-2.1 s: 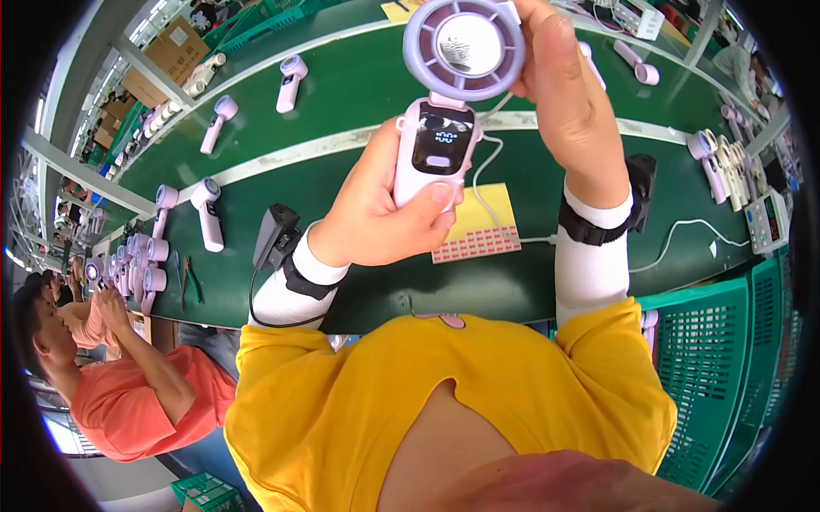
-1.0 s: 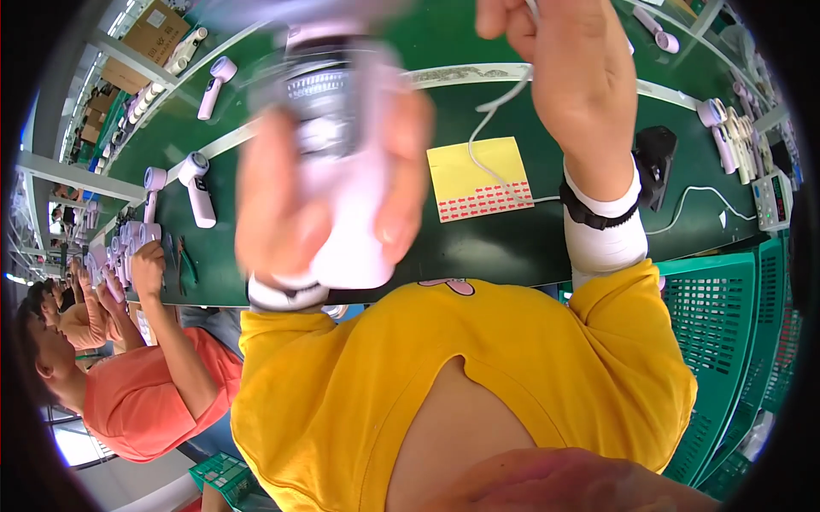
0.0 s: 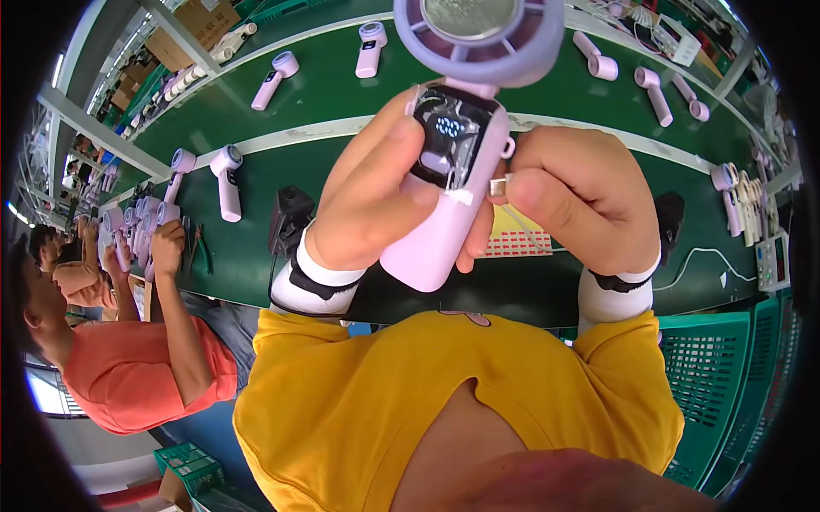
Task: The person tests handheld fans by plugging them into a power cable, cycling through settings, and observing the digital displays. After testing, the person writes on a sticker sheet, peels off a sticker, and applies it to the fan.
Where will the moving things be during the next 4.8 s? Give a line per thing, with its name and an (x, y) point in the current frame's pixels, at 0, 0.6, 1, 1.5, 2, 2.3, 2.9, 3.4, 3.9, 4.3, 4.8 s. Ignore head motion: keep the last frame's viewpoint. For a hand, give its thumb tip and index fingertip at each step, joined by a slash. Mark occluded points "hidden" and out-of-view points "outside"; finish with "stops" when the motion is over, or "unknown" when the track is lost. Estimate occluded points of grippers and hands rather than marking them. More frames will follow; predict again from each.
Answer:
lilac handheld fan: (454, 128) (451, 104) (448, 111) (269, 164) (254, 179) stops
lilac handheld fan: (274, 79) (274, 79) (274, 79) (274, 79) (274, 79) (316, 48) (527, 138) (557, 172) (529, 175) (524, 174) (506, 153)
white charging cable: (519, 224) (508, 191) (509, 194) (544, 170) (567, 156) (566, 138) (559, 190) (593, 255) (583, 245) (582, 247) (573, 147)
left hand: (425, 174)/(472, 106) (461, 189)/(449, 76) (455, 175)/(438, 63) (283, 165)/(269, 169) (341, 76)/(319, 77) (319, 80)/(300, 76) (519, 192)/(505, 130) (538, 230)/(519, 154) (519, 240)/(522, 151) (518, 248)/(536, 175) (514, 219)/(540, 171)
right hand: (515, 187)/(514, 202) (505, 130)/(510, 158) (497, 136)/(511, 160) (604, 72)/(584, 89) (727, 94)/(693, 83) (738, 105)/(702, 109) (705, 55)/(618, 11) (761, 245)/(646, 38) (632, 79)/(595, 31) (650, 64)/(591, 28) (585, 39)/(555, 67)

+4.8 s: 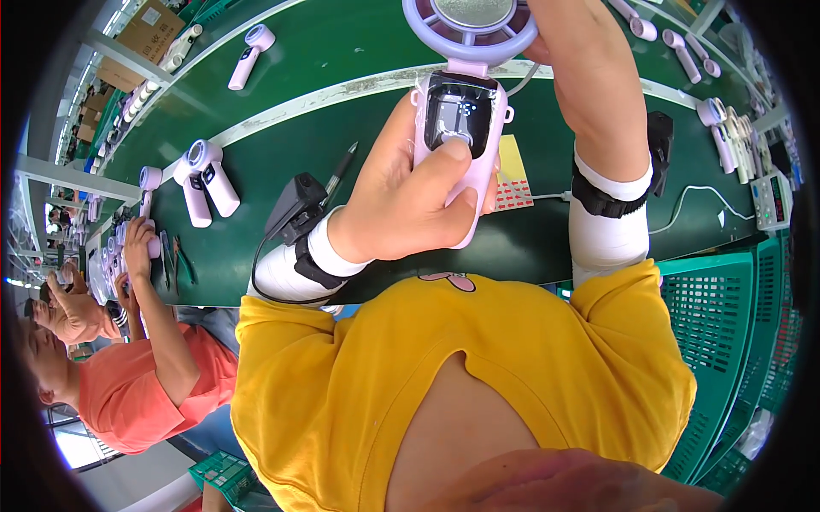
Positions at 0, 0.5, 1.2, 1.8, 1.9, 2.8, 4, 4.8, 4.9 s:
white charging cable: (523, 82) (520, 80) (520, 80) (511, 77) (512, 75) (539, 192) stops
left hand: (467, 173)/(492, 116) (470, 192)/(484, 117) (463, 184)/(473, 111) (451, 149)/(475, 95) (449, 151)/(474, 94) (451, 197)/(476, 119) (457, 202)/(475, 124) (463, 204)/(475, 123) (463, 204)/(475, 123)

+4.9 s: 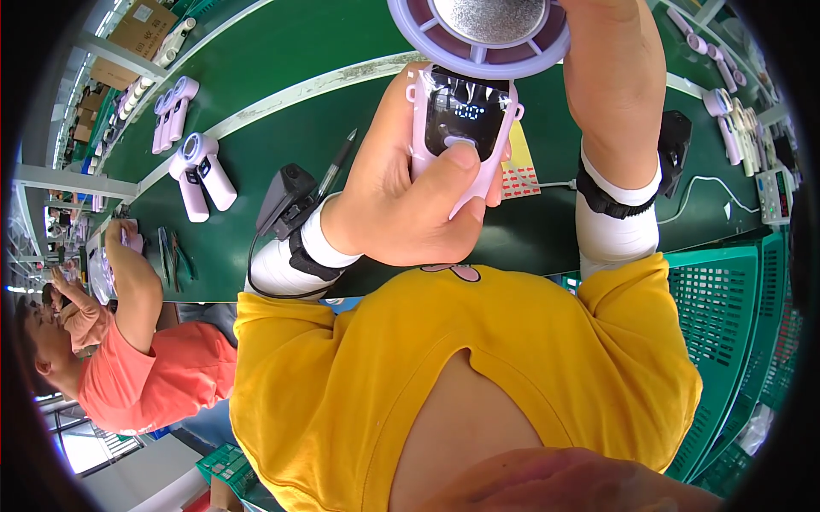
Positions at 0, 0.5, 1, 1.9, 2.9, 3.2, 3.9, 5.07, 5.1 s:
lilac handheld fan: (468, 95) (453, 99) (458, 97) (467, 94) (456, 118) (468, 109) (177, 430) hidden hidden
white charging cable: (556, 183) (544, 189) (549, 185) (559, 185) (554, 189) (550, 207) (458, 115) (482, 186) (483, 189)
left hand: (472, 195)/(484, 108) (483, 193)/(491, 106) (487, 192)/(488, 105) (492, 196)/(483, 102) (461, 133)/(444, 82) (490, 144)/(471, 69) outside/(166, 476) (333, 120)/(394, 59) (327, 127)/(391, 53)
right hand: outside outside outside outside outside (621, 85)/outside outside (464, 98)/(477, 132) (464, 105)/(479, 138)

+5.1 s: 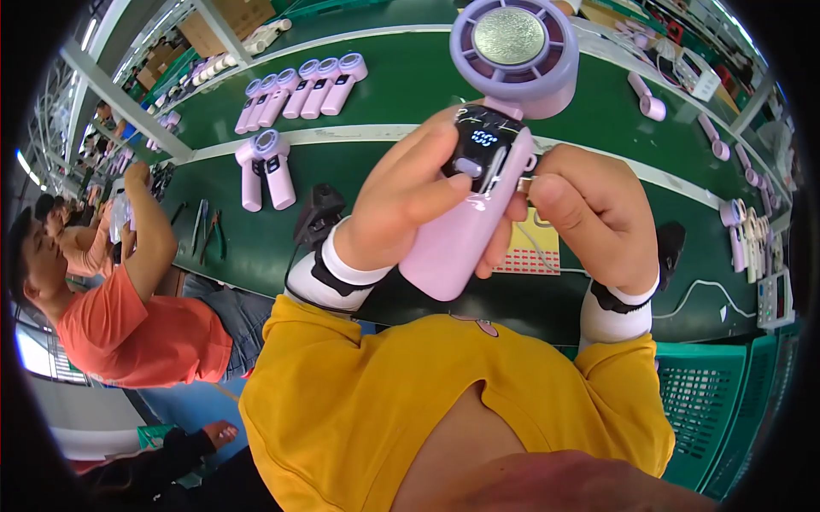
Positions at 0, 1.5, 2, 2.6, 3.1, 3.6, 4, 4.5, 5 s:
lilac handheld fan: (486, 148) (168, 322) (503, 97) (503, 72) (591, 104) stops
white charging cable: (533, 241) (534, 197) (560, 194) (563, 181) (536, 185) (527, 186) (529, 185) (538, 179) (541, 178)
left hand: (459, 173)/(498, 140) (146, 388)/(106, 254) (502, 110)/(507, 103) (507, 108)/(489, 89) (505, 124)/(492, 115) (454, 112)/(442, 113) (445, 101)/(429, 97) (445, 101)/(423, 89) (490, 113)/(477, 99)
right hand: (538, 187)/(536, 210) (580, 140)/(569, 153) (602, 352)/(601, 317) (601, 345)/(613, 313) (592, 342)/(602, 304) (581, 333)/(591, 296) (578, 329)/(589, 296) (578, 328)/(591, 297) (575, 337)/(583, 297)

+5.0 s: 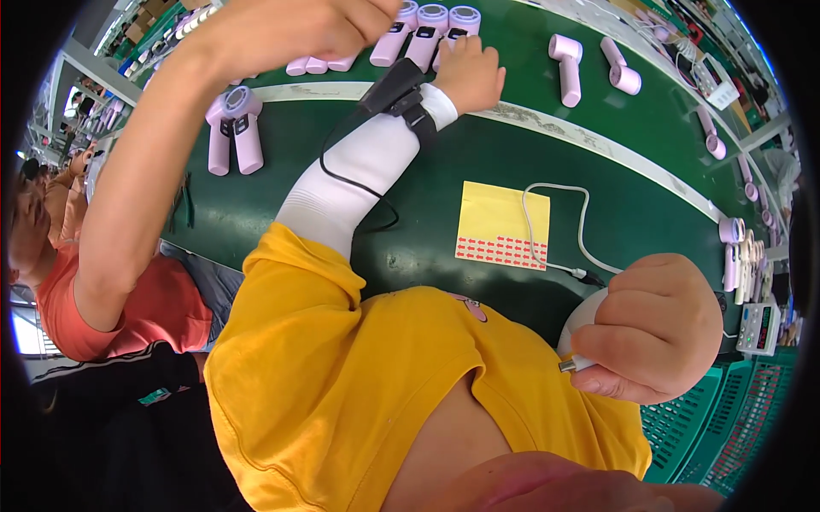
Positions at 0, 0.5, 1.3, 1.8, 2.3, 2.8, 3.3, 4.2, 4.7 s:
white charging cable: (561, 187) (599, 211) (561, 251) (562, 258) (556, 240) (545, 240) (539, 239) stops
black pen: hidden hidden (378, 195) (468, 196) (466, 193) (459, 192) stops
left hand: (499, 75)/(485, 59) (521, 189)/(528, 176) (377, 198)/(366, 188) (449, 195)/(450, 184) stops
right hand: (564, 388)/(582, 341) (557, 386)/(578, 352) (561, 440)/(576, 409) (564, 453)/(571, 428) (555, 443)/(576, 409) (558, 438)/(568, 411) (555, 440)/(567, 410) stops

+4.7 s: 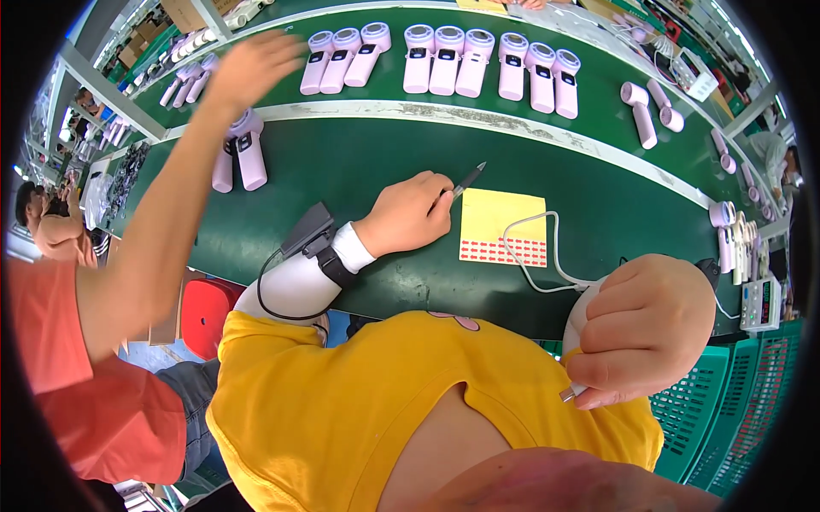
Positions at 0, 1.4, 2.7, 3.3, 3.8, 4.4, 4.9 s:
white charging cable: (538, 215) (669, 259) (665, 261) (566, 219) (453, 249) (414, 188) (402, 186)
black pen: (459, 189) (459, 186) (458, 190) (448, 166) hidden hidden hidden
left hand: (444, 200)/(446, 193) (442, 200)/(446, 191) (441, 202)/(446, 190) (433, 208)/(432, 181) (420, 210)/(417, 180) (392, 205)/(391, 195) (385, 206)/(390, 192)
right hand: (573, 402)/(579, 372) (677, 414)/(635, 483) (649, 430)/(611, 447) (548, 331)/(525, 293) (468, 273)/(483, 247) (436, 233)/(472, 209) (433, 233)/(458, 206)

